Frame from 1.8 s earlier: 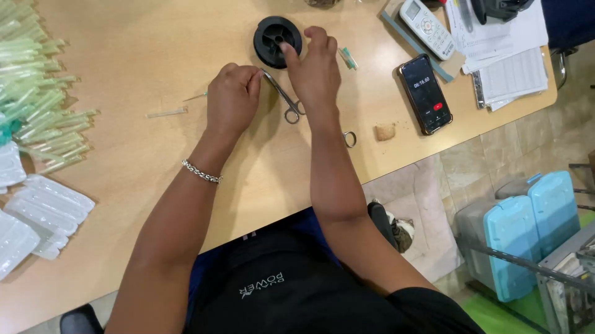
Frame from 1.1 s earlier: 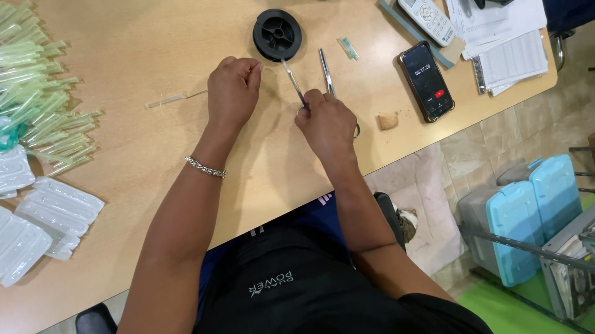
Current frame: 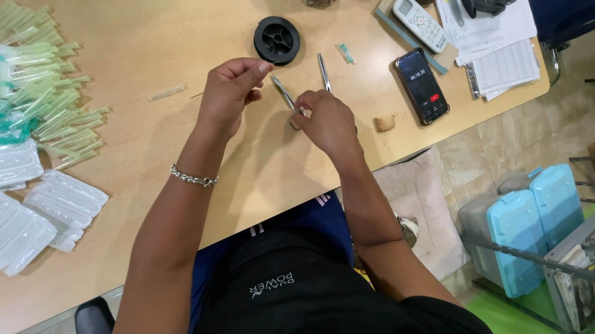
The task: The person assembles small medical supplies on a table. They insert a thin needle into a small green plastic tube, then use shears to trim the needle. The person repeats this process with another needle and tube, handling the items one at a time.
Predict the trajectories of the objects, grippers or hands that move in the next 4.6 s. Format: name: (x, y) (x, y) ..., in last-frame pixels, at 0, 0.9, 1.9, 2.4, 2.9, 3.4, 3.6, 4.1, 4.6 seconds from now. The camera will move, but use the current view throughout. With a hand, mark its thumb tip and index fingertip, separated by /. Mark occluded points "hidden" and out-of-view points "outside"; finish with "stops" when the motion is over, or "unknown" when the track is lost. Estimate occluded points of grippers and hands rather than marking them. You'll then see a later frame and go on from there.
small steel scissors: (288, 99) (279, 107) stops
thin needle with green hub: (197, 95) (210, 94) (206, 94) (212, 91) (207, 88) (132, 85) (12, 85) (103, 82) (178, 98)
left hand: (269, 67)/(269, 68) (210, 106)/(194, 100) (190, 109)/(191, 114) (208, 97)/(205, 86) (194, 88)/(199, 95) (126, 89)/(123, 81) (17, 82)/(11, 90) (101, 82)/(94, 84) (164, 94)/(153, 81)
right hand: (297, 117)/(297, 109) (208, 102)/(209, 100) (213, 99)/(214, 97) (291, 32)/(290, 37) (254, 52)/(253, 55) (319, 23)/(319, 20) (365, 18)/(362, 19) (232, 77)/(230, 77) (215, 110)/(214, 111)

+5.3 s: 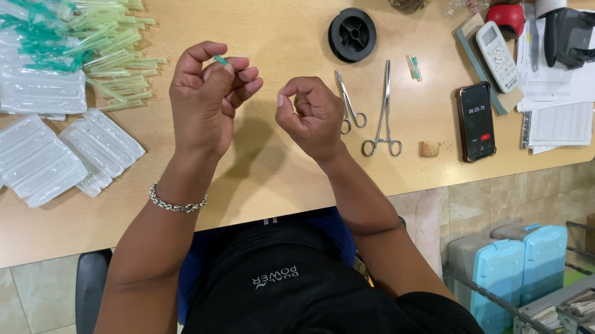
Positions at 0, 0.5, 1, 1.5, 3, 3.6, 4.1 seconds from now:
thin needle with green hub: (231, 71) (235, 72) (241, 74) (242, 74) (244, 73) (241, 71) (282, 102)
left hand: (232, 63)/(221, 51) (236, 68)/(227, 54) (243, 72)/(234, 58) (240, 70)/(233, 58) (242, 69)/(228, 49) (241, 68)/(221, 52) (285, 109)/(264, 65)
right hand: (282, 97)/(286, 95) (278, 93)/(279, 96) (279, 91)/(281, 95) (271, 90)/(272, 90) (264, 101)/(288, 72) (264, 99)/(283, 74) (281, 88)/(281, 93)

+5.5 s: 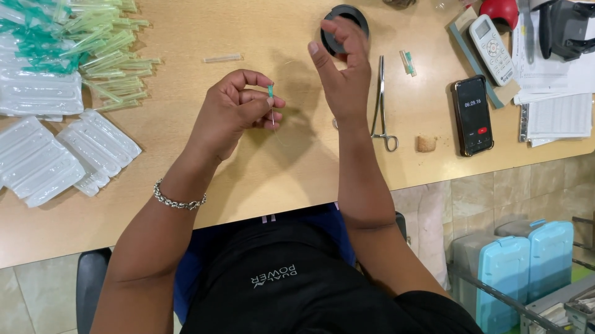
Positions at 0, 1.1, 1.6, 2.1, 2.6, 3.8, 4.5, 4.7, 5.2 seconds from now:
right hand: (314, 44)/(323, 24) (284, 71)/(287, 71) (288, 65)/(289, 68) (285, 67)/(287, 68) (280, 73)/(284, 74) (281, 68)/(266, 65) (273, 77)/(273, 80) (273, 78)/(272, 80) (277, 74)/(276, 76)

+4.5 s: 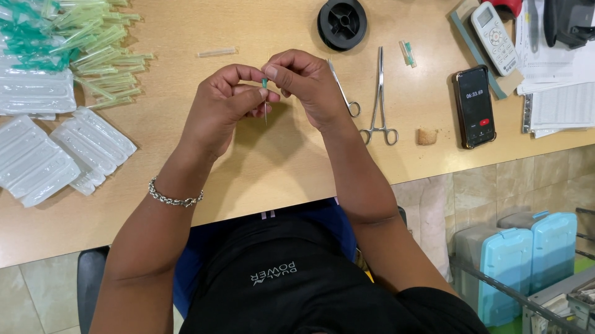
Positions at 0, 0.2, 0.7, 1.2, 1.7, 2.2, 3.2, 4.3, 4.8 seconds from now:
long steel forceps: (379, 99) (379, 99) (379, 99) (379, 99) (379, 99) (379, 99) (380, 103) (352, 127) (268, 136)
thin needle with green hub: (265, 97) (264, 97) (265, 96) (262, 94) (238, 68) (249, 75) (258, 69) (268, 65) (250, 75)
left hand: (266, 91)/(263, 81) (265, 91)/(264, 80) (265, 90)/(261, 80) (263, 88)/(259, 78) (237, 65)/(228, 56) (251, 73)/(239, 70) (249, 70)/(235, 66) (253, 73)/(239, 71) (237, 85)/(223, 84)
right hand: (268, 70)/(268, 73) (268, 71)/(267, 73) (272, 68)/(271, 69) (277, 61)/(267, 62) (256, 87)/(258, 86) (264, 80)/(267, 85) (370, 145)/(396, 127) (325, 179)/(330, 147) (275, 208)/(270, 181)

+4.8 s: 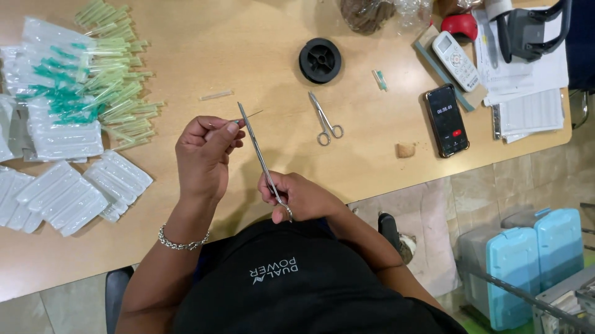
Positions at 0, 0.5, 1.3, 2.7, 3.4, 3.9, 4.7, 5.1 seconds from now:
long steel forceps: (264, 164) (255, 158) (252, 156) (252, 155) (246, 153) (302, 140) (352, 119) (303, 129)
thin needle with green hub: (246, 117) (241, 116) (238, 117) (243, 126) (242, 120) (219, 99) (249, 119) (254, 142)
left hand: (236, 126)/(225, 126) (232, 123)/(221, 122) (225, 125)/(226, 122) (236, 130)/(240, 130) (235, 126)/(235, 128) (209, 111)/(211, 107) (234, 128)/(240, 127) (249, 143)/(254, 145)
right hand: (273, 223)/(269, 200) (256, 207)/(271, 197) (256, 208)/(272, 198) (293, 210)/(289, 211) (264, 210)/(277, 204) (301, 189)/(315, 171) (351, 146)/(361, 130) (252, 146)/(251, 136)

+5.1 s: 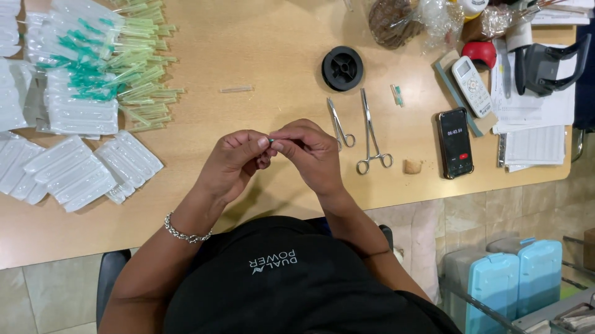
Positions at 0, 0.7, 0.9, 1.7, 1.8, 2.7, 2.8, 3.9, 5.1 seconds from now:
left hand: (267, 141)/(271, 144) (18, 89)/(19, 90) (72, 86)/(66, 72) (257, 148)/(252, 149) (255, 149)/(250, 150) (262, 145)/(264, 140) (260, 147)/(264, 142) (262, 147)/(265, 144) (265, 150)/(267, 146)
right hand: (271, 144)/(272, 134) (432, 118)/(445, 114) (341, 103)/(342, 104) (270, 143)/(279, 148) (271, 145)/(280, 151) (271, 121)/(258, 122) (268, 118)/(260, 122) (264, 128)/(266, 131) (271, 117)/(269, 120)

